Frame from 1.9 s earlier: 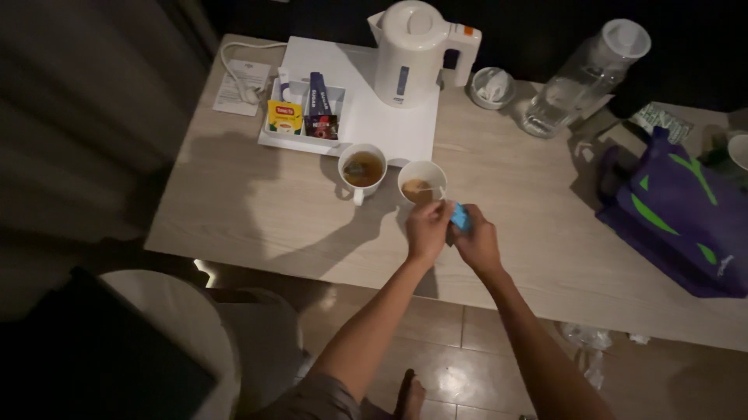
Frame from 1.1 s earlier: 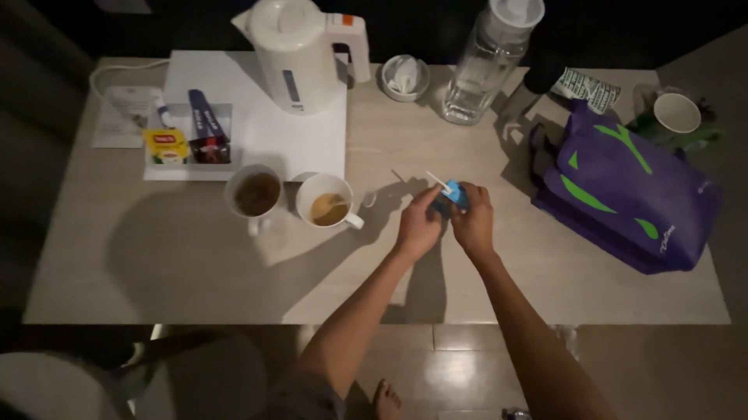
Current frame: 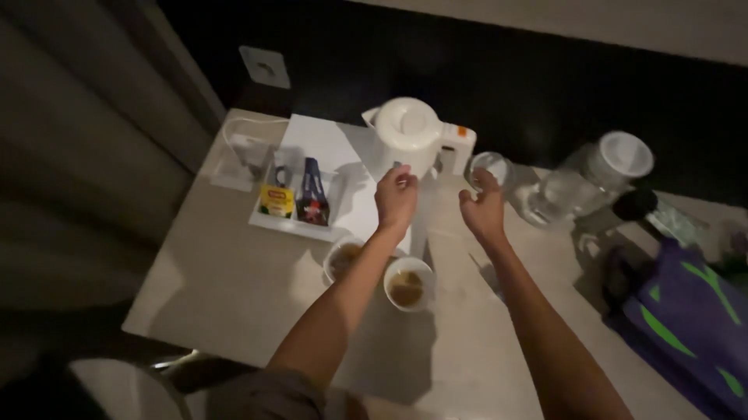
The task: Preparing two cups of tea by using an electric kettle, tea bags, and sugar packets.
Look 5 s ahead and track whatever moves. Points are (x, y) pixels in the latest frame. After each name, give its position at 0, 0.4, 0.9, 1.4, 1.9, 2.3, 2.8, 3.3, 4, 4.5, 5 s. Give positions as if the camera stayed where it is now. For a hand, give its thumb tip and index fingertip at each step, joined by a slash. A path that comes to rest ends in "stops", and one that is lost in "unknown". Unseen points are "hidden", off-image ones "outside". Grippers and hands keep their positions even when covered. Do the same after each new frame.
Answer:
white electric kettle: (409, 140) (411, 147) (412, 148) (413, 140) (421, 152) (445, 198) (464, 245) (499, 244) (493, 387) (491, 376) (479, 364)
left hand: (412, 176)/(409, 168) (372, 158)/(368, 148) (371, 159)/(371, 148) (375, 157)/(382, 138) (372, 166)/(387, 153) (367, 188)/(376, 182) (383, 228)/(387, 221) (387, 236)/(390, 228) (385, 300)/(393, 289) (387, 288)/(394, 280) (388, 282)/(393, 274)
right hand: (465, 192)/(476, 168) (461, 162)/(476, 142) (459, 166)/(469, 149) (463, 163)/(474, 142) (474, 173)/(485, 151) (505, 201)/(508, 183) (519, 232)/(526, 210) (560, 241)/(578, 219) (567, 366)/(583, 344) (542, 341)/(565, 326) (535, 323)/(543, 302)

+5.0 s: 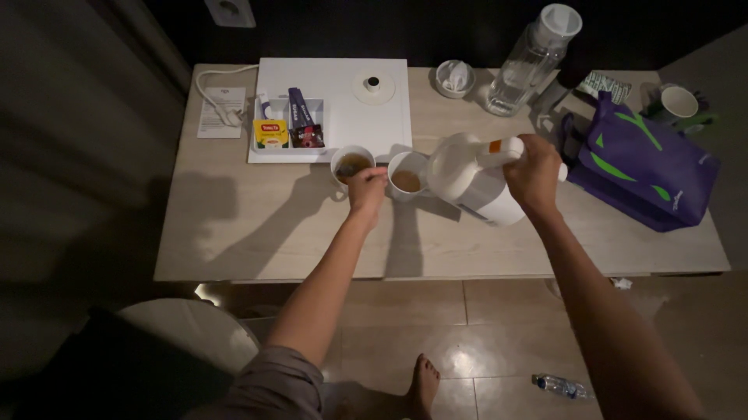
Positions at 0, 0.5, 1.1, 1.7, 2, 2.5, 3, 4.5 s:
white electric kettle: (477, 178) (472, 175) (469, 169) (469, 166) (467, 163) stops
right hand: (512, 160)/(515, 139) (504, 158)/(505, 137) (495, 152)/(489, 129) (491, 145)/(483, 123) (489, 143)/(480, 121) (487, 137)/(479, 119) (486, 140)/(475, 115) (481, 139)/(473, 120)

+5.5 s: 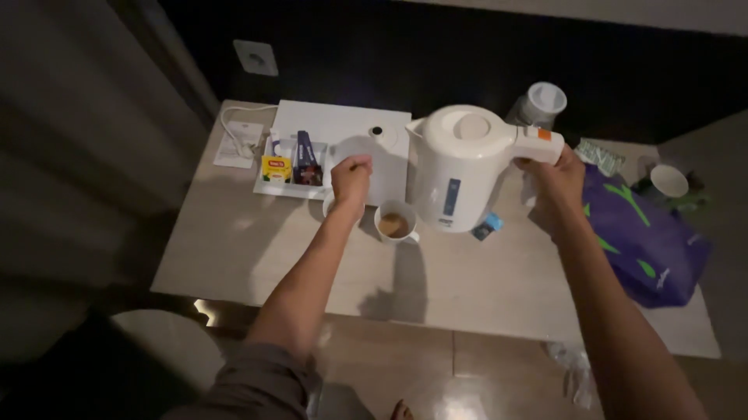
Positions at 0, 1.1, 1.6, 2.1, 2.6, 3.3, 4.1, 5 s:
white electric kettle: (458, 166) (383, 81) (385, 82) (382, 82) (386, 86) (377, 81) stops
clear plastic stirrer: hidden hidden (404, 180) (404, 180) (404, 180) (404, 180) (402, 196) (404, 197)
left hand: (365, 167)/(372, 159) (354, 113)/(355, 88) (358, 117)/(360, 96) (356, 116)/(357, 95) (358, 121)/(360, 102) (353, 157)/(351, 141) (371, 215)/(370, 206) (371, 228)/(372, 223)
right hand: (520, 162)/(526, 141) (426, 111)/(437, 95) (430, 114)/(438, 100) (430, 112)/(436, 97) (431, 114)/(440, 101) (416, 183)/(419, 182) (410, 204)/(408, 200) (415, 209)/(411, 205)

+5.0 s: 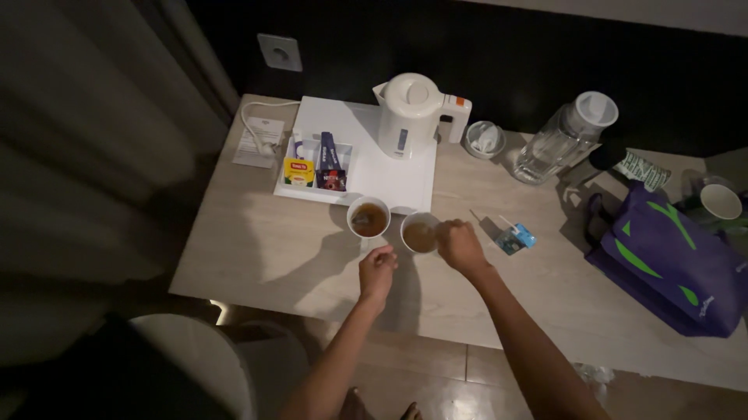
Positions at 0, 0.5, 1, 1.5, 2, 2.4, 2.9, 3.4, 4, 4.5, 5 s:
clear plastic stirrer: (431, 233) (443, 230) (437, 230) (433, 230) (430, 229) (432, 227) (425, 231) hidden hidden (395, 199) (373, 211)
left hand: (393, 254)/(393, 248) (391, 247)/(393, 244) (389, 246)/(391, 241) (388, 244)/(391, 240) (384, 238)/(387, 235) (384, 236)/(386, 230) (382, 234)/(385, 228) (379, 236)/(382, 230) (371, 231)/(373, 223) (340, 222)/(339, 213) (349, 220)/(349, 199)
right hand: (439, 238)/(435, 233) (450, 228)/(447, 227) (449, 235)/(443, 233) (440, 235)/(435, 233) (437, 235)/(431, 231) (444, 231)/(439, 227) (432, 231)/(426, 224) (464, 232)/(459, 227) (486, 223)/(481, 224) (423, 196)/(416, 193) (393, 214)/(387, 211)

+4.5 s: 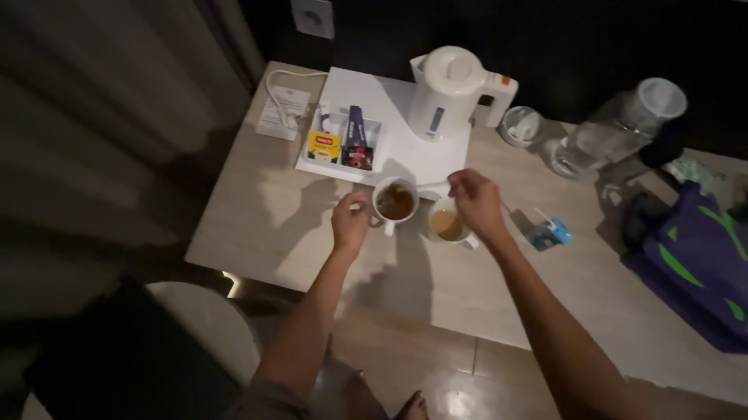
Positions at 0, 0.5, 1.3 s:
clear plastic stirrer: (431, 184) (409, 198) (411, 192)
left hand: (365, 204)/(365, 195) (374, 203)/(375, 180) (375, 198)/(377, 197)
right hand: (458, 184)/(449, 180) (423, 200)/(416, 197) (424, 193)/(420, 191)

